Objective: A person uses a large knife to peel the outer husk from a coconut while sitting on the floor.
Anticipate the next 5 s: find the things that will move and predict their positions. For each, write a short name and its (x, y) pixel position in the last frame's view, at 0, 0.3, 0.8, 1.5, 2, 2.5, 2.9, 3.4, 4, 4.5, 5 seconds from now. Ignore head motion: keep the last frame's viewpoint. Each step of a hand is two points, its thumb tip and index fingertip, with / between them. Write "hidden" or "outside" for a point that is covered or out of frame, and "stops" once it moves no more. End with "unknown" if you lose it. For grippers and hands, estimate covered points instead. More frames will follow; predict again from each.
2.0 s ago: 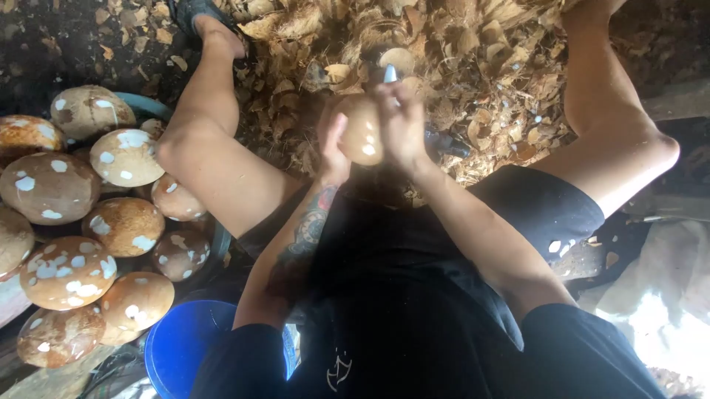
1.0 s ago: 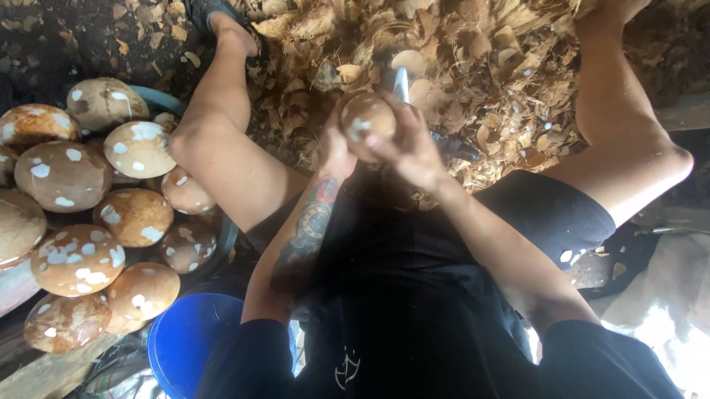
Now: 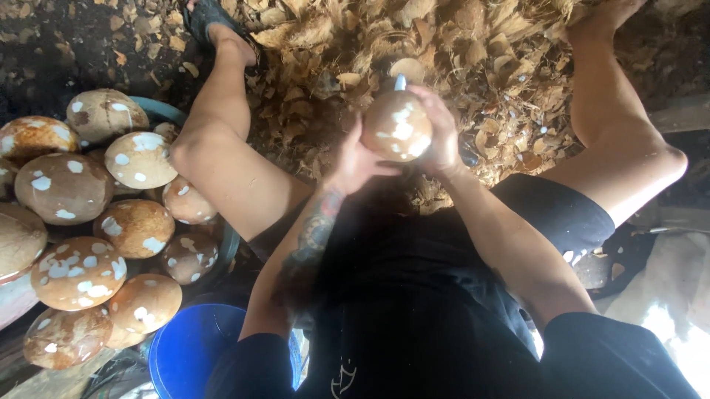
smooth peeled coconut with white spots: (396, 126) (380, 137) (381, 141) (383, 150) (381, 131) (380, 139) (379, 138) (376, 135) (393, 69) (326, 7) outside
left hand: (356, 109)/(388, 119) (362, 104)/(365, 103) (368, 107)/(369, 109) (374, 118)/(380, 115) (350, 107)/(373, 108) (360, 114)/(366, 111) (353, 113)/(371, 110) (357, 106)/(360, 91) (352, 65)/(356, 42) (262, 52)/(277, 33) (246, 24)/(253, 26)
right hand: (424, 96)/(405, 87) (376, 120)/(380, 119) (375, 138)/(380, 112) (398, 112)/(391, 113) (404, 106)/(394, 95) (416, 98)/(415, 96) (371, 147)/(360, 141) (369, 128)/(382, 95) (391, 65)/(409, 25) (315, 24)/outside (315, 19)/outside

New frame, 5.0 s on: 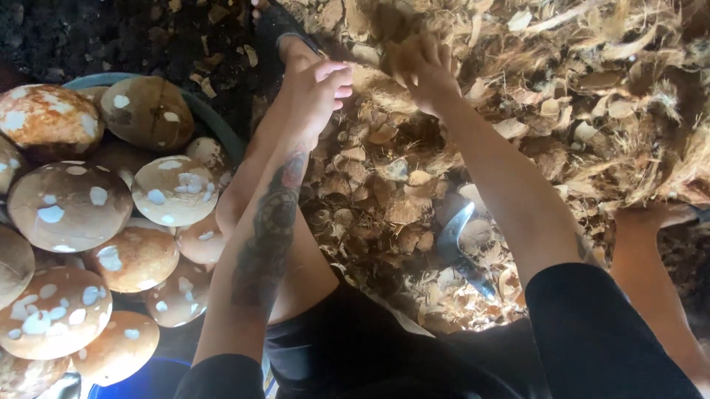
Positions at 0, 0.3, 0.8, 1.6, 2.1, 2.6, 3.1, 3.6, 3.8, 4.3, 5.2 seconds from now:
smooth peeled coconut with white spots: (406, 50) (418, 62) (413, 58) stops
hairy brown coconut: hidden hidden (539, 151) (539, 151) (539, 151) (539, 151) (539, 151) (537, 159) (544, 174) (449, 279) (434, 262)
left hand: (348, 72)/(350, 66) (367, 86)/(367, 85) (422, 182)/(417, 161) (430, 170)/(421, 147) (421, 174)/(414, 156) (424, 170)/(415, 148) (442, 175)/(431, 152) (429, 185)/(424, 164) (437, 183)/(443, 156) (448, 296)/(466, 247) (438, 285)/(442, 226)
right hand: (410, 82)/(398, 47) (449, 106)/(427, 49) (521, 203)/(515, 200) (527, 153)/(536, 137) (551, 179)/(547, 154) (536, 167)/(542, 142) (521, 155)/(528, 148) (510, 168)/(531, 146) (541, 175)/(549, 180) (467, 270)/(482, 242) (470, 208)/(463, 207)

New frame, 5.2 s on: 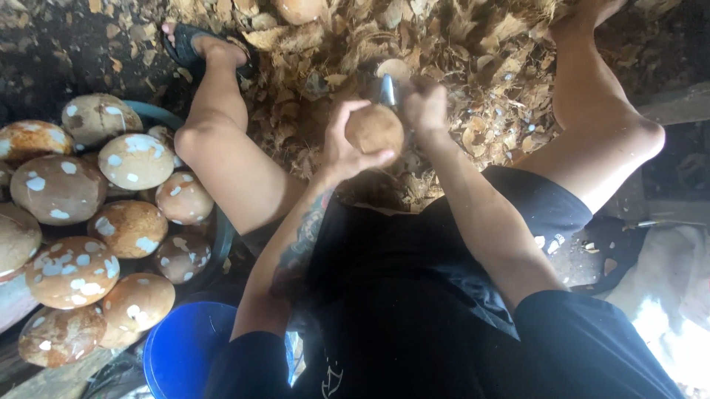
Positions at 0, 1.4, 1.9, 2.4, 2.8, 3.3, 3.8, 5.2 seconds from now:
hairy brown coconut: (374, 133) (379, 83) (366, 133) (345, 134) (358, 159) (357, 129) (366, 127) (354, 130)
left hand: (392, 155)/(368, 101) (352, 80)/(367, 66) (372, 112)/(373, 93) (335, 112)/(353, 99) (347, 154)/(372, 133) (345, 103)/(362, 108) (364, 94)/(349, 99) (346, 116)/(362, 104)
right hand: (398, 87)/(397, 92) (436, 35)/(433, 43) (366, 74)/(366, 105) (403, 25)/(383, 80) (394, 26)/(394, 93) (510, 36)/(485, 38) (420, 96)/(413, 99) (368, 139)/(377, 125)

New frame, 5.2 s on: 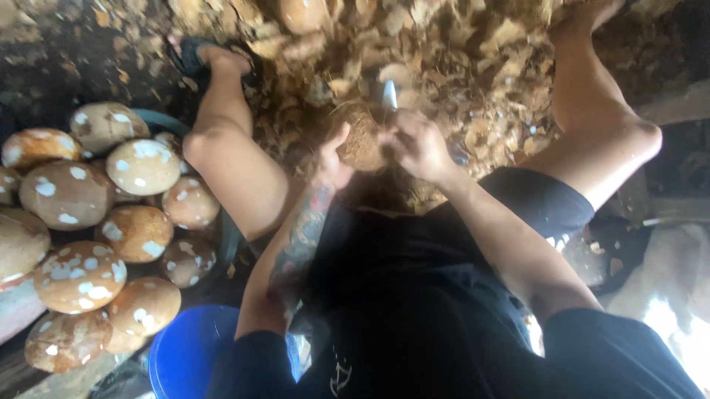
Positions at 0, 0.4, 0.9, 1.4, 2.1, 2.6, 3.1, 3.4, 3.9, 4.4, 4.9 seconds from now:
hairy brown coconut: (361, 139) (375, 153) (378, 158) (384, 157) (370, 137) (337, 105) (346, 102) (337, 100) (326, 116) (332, 123) (333, 123)
large curved knife: (389, 102) (389, 102) (389, 102) (389, 102) (389, 102) (389, 102) (389, 102) (389, 102) (395, 129) (391, 170) (451, 185)
left hand: (353, 125)/(368, 115) (361, 151)/(364, 139) (388, 177)/(379, 125) (394, 189)/(376, 118) (376, 161)/(356, 100) (309, 89)/(328, 85) (317, 85)/(333, 81) (306, 80)/(319, 71) (285, 100)/(300, 91) (301, 104)/(322, 103) (304, 110)/(321, 103)
right hand: (374, 148)/(382, 134) (444, 99)/(444, 100) (447, 100)/(436, 106) (415, 136)/(414, 127) (463, 90)/(463, 93) outside outside (429, 173)/(424, 159) (412, 169)/(421, 160) (387, 204)/(385, 199) (400, 209)/(400, 215)

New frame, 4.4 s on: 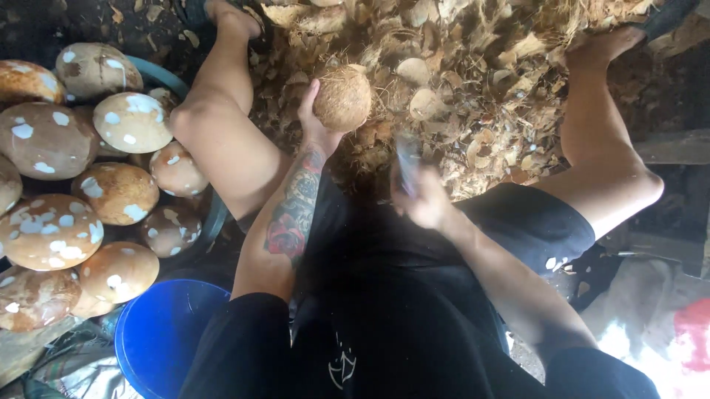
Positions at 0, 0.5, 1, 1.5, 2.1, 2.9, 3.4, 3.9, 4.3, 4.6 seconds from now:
hairy brown coconut: (342, 100) (343, 100) (346, 105) (345, 103) (345, 104) (346, 105) (345, 105) (348, 110) (349, 106) (351, 112)
large curved knife: (406, 161) (471, 187) (477, 195) (452, 197) (515, 220) (399, 142) (396, 143) (391, 147) (505, 203) (389, 145)
left hand: (313, 75)/(333, 77) (316, 81)/(332, 77) (320, 81)/(337, 79) (324, 79)/(337, 78) (321, 80)/(334, 76) (322, 84)/(334, 78) (327, 83)/(338, 78) (332, 96)/(332, 86) (338, 92)/(334, 73) (346, 98)/(343, 81)
right hand: (391, 193)/(389, 188) (407, 201)/(404, 206) (401, 193)/(398, 191) (406, 195)/(405, 203) (404, 211)/(404, 210) (400, 194)/(410, 209) (398, 195)/(405, 216) (394, 192)/(402, 208) (401, 204)/(402, 204) (395, 201)/(399, 211)

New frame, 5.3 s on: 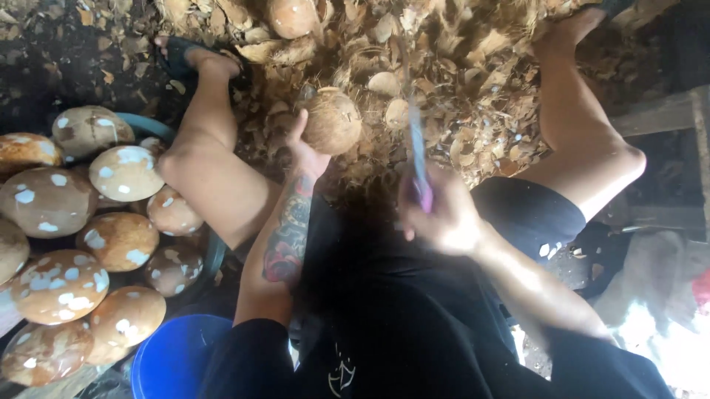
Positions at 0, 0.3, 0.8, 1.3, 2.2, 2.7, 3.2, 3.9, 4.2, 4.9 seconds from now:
hairy brown coconut: (332, 123) (325, 123) (332, 124) (329, 131) (331, 127) (329, 120) (331, 126) (329, 119) (318, 118) (328, 123)
large curved knife: (416, 133) (358, 160) (494, 170) (543, 169) (399, 158) (376, 161) (571, 192) (403, 178) (407, 145) (433, 156)
left hand: (302, 107)/(316, 95) (298, 106)/(310, 99) (305, 100)/(319, 103) (305, 107)/(316, 113) (288, 103)/(318, 96) (303, 101)/(320, 95) (313, 107)/(321, 106) (309, 100)/(316, 101) (291, 106)/(300, 103) (301, 104)/(319, 99)
right hand: (398, 201)/(396, 196) (373, 209)/(380, 205) (397, 200)/(392, 200) (403, 209)/(409, 214) (394, 197)/(396, 212) (389, 197)/(393, 200) (401, 211)/(400, 215) (391, 221)/(400, 222) (403, 199)/(402, 205) (391, 225)/(397, 231)

